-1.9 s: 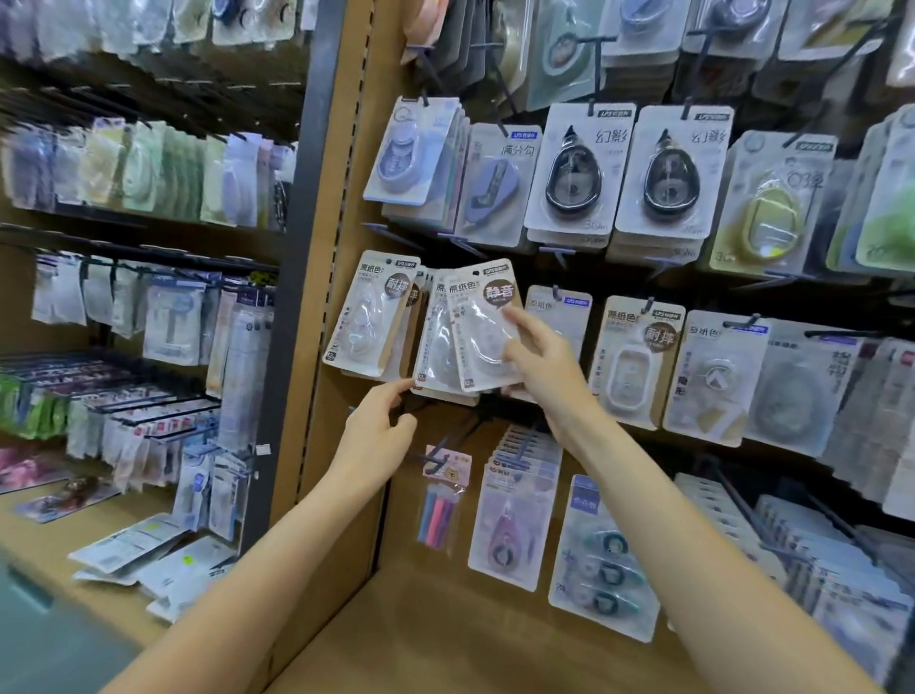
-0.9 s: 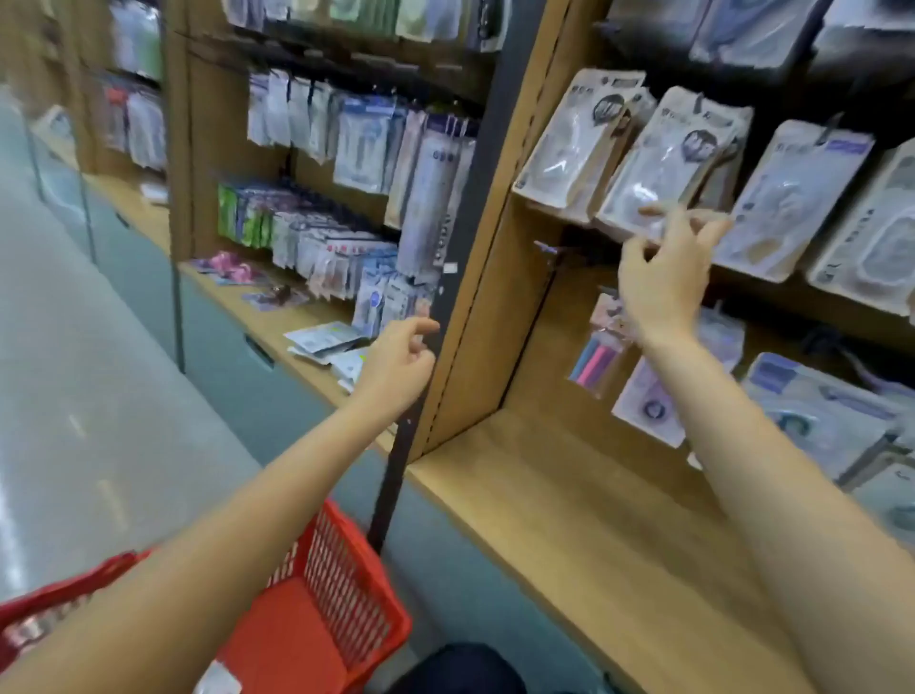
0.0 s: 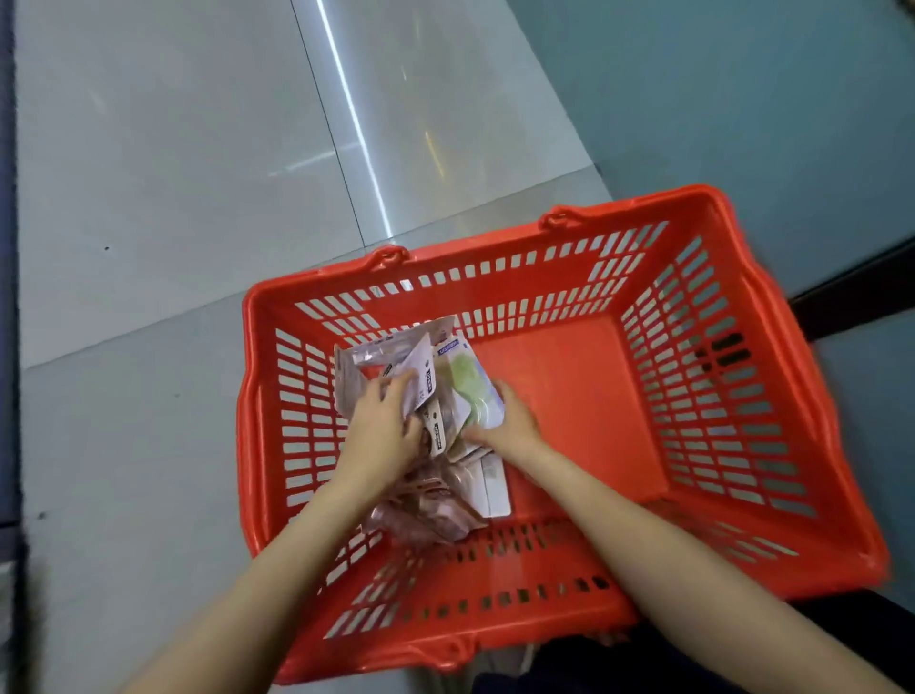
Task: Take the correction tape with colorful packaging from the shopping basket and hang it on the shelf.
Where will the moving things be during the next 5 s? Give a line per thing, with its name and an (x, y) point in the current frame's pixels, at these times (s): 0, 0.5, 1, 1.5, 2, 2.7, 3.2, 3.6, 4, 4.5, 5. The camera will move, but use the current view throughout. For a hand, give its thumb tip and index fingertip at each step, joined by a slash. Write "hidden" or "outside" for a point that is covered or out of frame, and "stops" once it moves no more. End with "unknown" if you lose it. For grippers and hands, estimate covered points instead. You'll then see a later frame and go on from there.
green correction tape pack: (470, 384) (838, 202) hidden hidden hidden hidden hidden hidden hidden hidden hidden
left hand: (410, 410)/(409, 362) (788, 309)/(831, 272) unknown
right hand: (457, 438)/(480, 391) (899, 308)/(895, 239) unknown

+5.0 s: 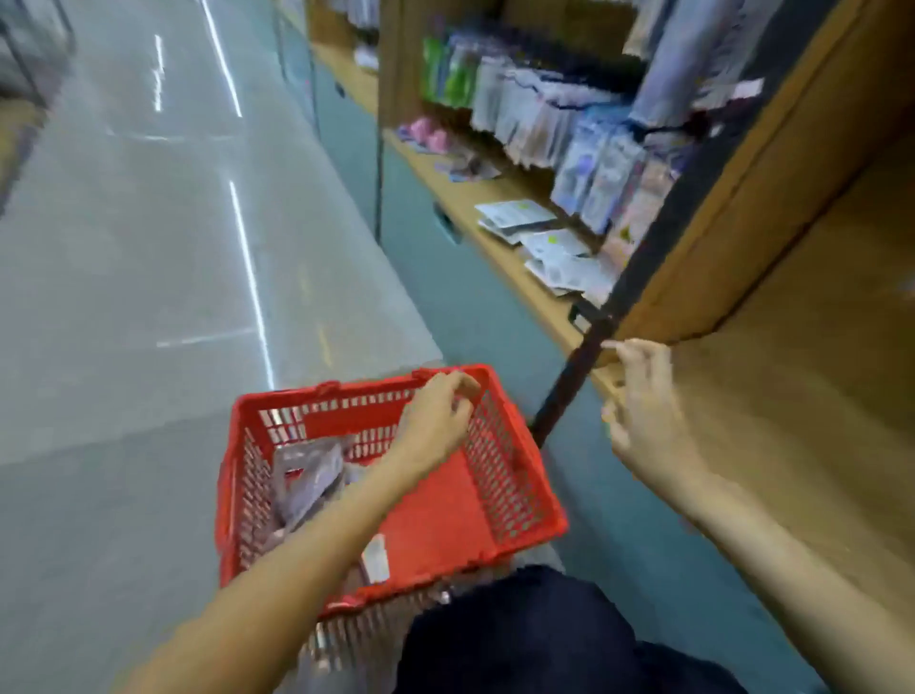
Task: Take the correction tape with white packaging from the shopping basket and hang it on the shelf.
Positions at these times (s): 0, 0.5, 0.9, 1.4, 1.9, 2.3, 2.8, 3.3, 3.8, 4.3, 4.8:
white rectangular correction tape pack: hidden hidden (358, 524) (457, 409) (664, 287) outside hidden hidden hidden hidden hidden
white teardrop correction tape pack: hidden (337, 553) (326, 529) (373, 411) (626, 245) outside outside outside outside outside outside
left hand: (459, 407)/(476, 392) (335, 564)/(325, 526) (327, 505)/(317, 504) (350, 386)/(359, 376) (637, 194)/(643, 189) outside outside outside outside outside outside
right hand: (614, 409)/(606, 347) (359, 541)/(349, 481) (346, 521)/(343, 516) (453, 378)/(444, 378) (704, 242)/(687, 231) unknown

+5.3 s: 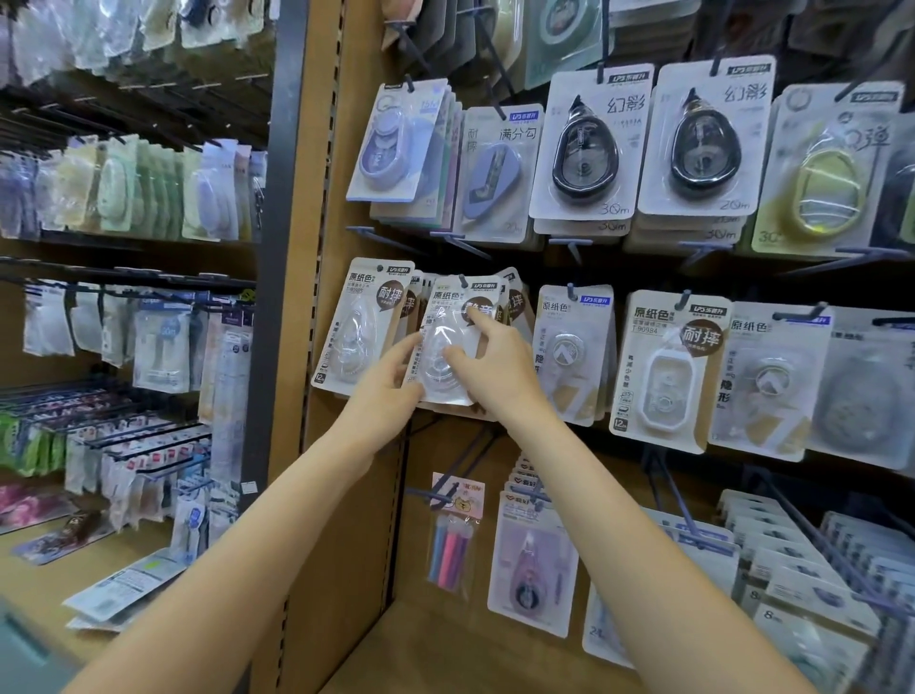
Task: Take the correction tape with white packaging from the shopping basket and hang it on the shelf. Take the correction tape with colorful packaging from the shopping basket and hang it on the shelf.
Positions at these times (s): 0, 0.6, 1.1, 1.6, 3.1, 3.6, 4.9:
left hand: (422, 382)/(423, 324) (446, 370)/(425, 329) (456, 379)/(428, 316) (417, 404)/(409, 344) outside outside outside
right hand: (446, 343)/(469, 297) (500, 347)/(505, 310) (507, 379)/(509, 349) (514, 368)/(512, 327) outside outside outside

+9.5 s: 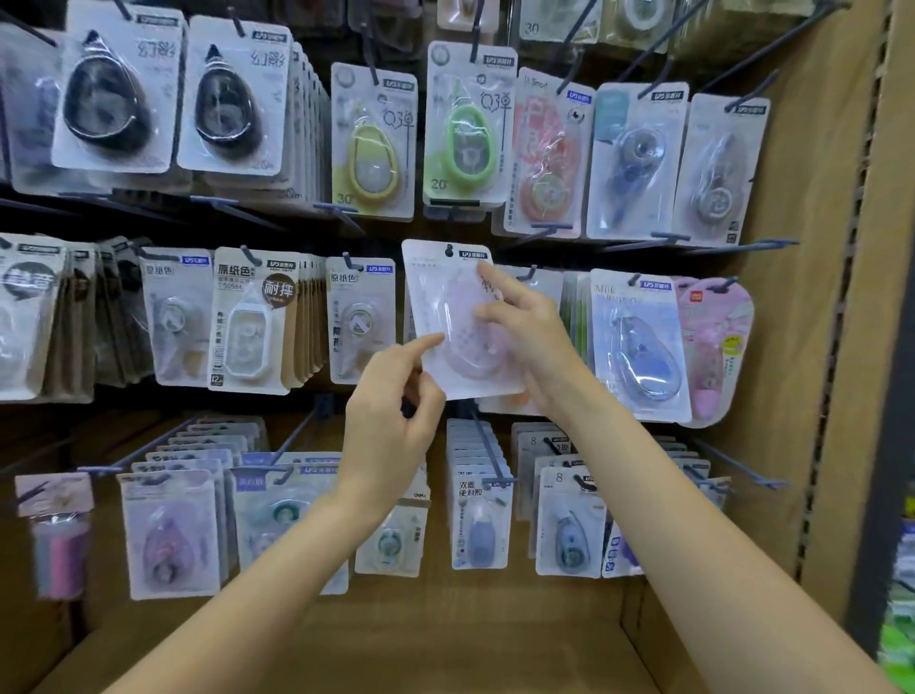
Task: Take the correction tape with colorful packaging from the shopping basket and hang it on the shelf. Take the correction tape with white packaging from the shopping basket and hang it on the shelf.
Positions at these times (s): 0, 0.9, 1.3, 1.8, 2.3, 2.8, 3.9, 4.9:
white teardrop correction tape pack: hidden hidden outside outside hidden outside (220, 498) (184, 477)
lilac correction tape pack: (462, 319) (422, 314) stops
white rectangular correction tape pack: hidden hidden hidden outside outside outside (197, 447) (344, 320)
left hand: (431, 366)/(441, 329) (157, 575)/(188, 530) unknown
right hand: (470, 310)/(474, 263) (256, 461)/(260, 428) outside outside outside outside (229, 425)/(292, 364) (340, 325)/(358, 264)

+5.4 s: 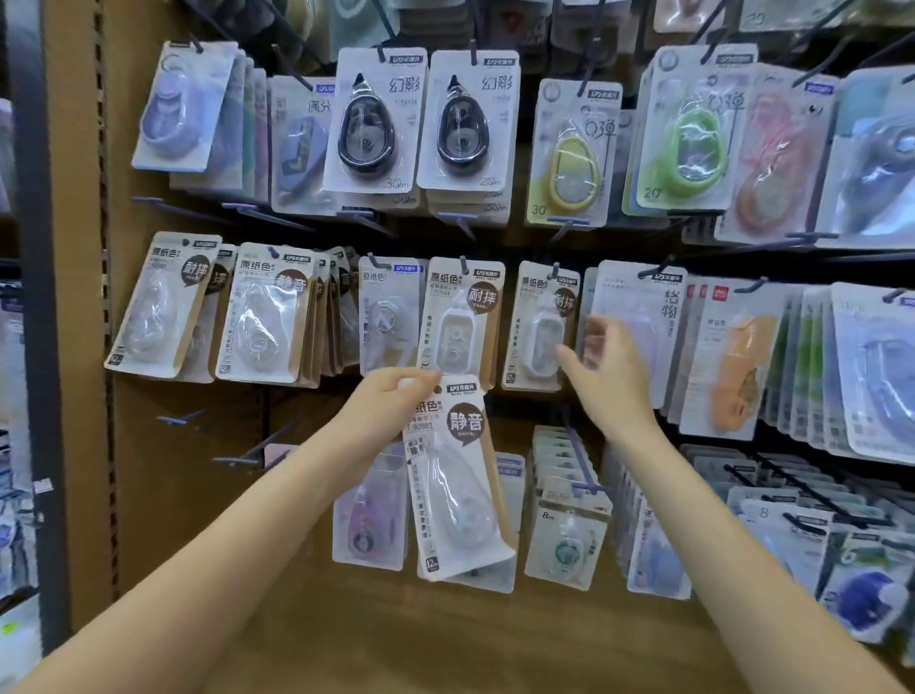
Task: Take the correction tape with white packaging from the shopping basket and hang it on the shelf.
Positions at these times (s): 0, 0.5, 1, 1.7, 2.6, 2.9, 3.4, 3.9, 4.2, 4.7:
white teardrop correction tape pack: (457, 479) (434, 468) (412, 472) (337, 480) (557, 336) (552, 329) (561, 319) (552, 326) (560, 332) (546, 333)
white rectangular correction tape pack: (542, 326) (568, 318) (585, 328) (463, 325) stops
left hand: (440, 369)/(460, 395) (419, 360)/(438, 388) (396, 366)/(411, 393) (361, 372)/(361, 398) (507, 407)/(517, 345) (501, 396)/(515, 336) (507, 401)/(523, 343) (504, 386)/(518, 332) (519, 376)/(525, 334) (534, 359)/(518, 336)
right hand: (551, 344)/(578, 313) (575, 306)/(587, 284) (597, 335)/(599, 270) (473, 319)/(480, 271) (554, 347)/(583, 288) (551, 334)/(576, 278) (564, 326)/(583, 265) (549, 324)/(573, 269) (558, 330)/(581, 277) (549, 356)/(565, 291)

